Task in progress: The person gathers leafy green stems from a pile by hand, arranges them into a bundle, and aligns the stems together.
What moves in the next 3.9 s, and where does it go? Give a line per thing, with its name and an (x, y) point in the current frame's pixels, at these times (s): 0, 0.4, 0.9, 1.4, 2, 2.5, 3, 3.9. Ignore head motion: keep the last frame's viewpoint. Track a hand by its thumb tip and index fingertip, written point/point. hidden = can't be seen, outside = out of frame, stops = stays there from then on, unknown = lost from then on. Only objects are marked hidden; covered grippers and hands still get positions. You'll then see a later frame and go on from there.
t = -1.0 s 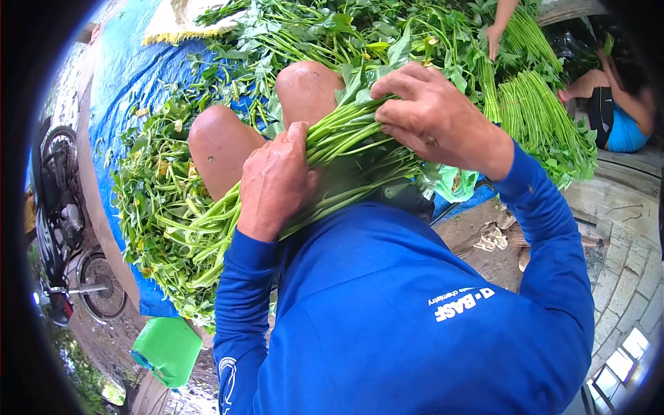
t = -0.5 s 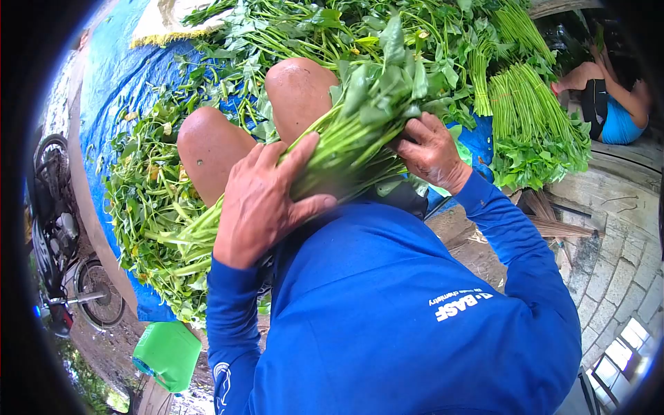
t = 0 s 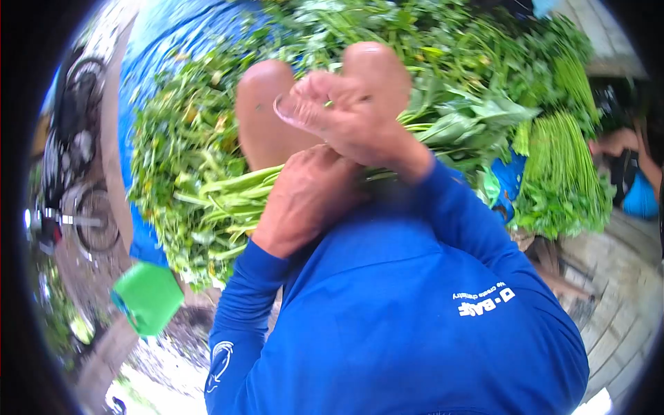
bundle of leafy green stems: (358, 161) (336, 176) (320, 141) (319, 137) hidden (364, 184) (371, 175) (372, 163)
left hand: (352, 202)/(354, 161) (272, 230)/(259, 185) (253, 142)/(262, 115) (255, 198)/(237, 161) unknown
right hand: (293, 129)/(312, 110) (314, 213)/(293, 170) (316, 160)/(300, 117) (316, 166)/(297, 124) unknown

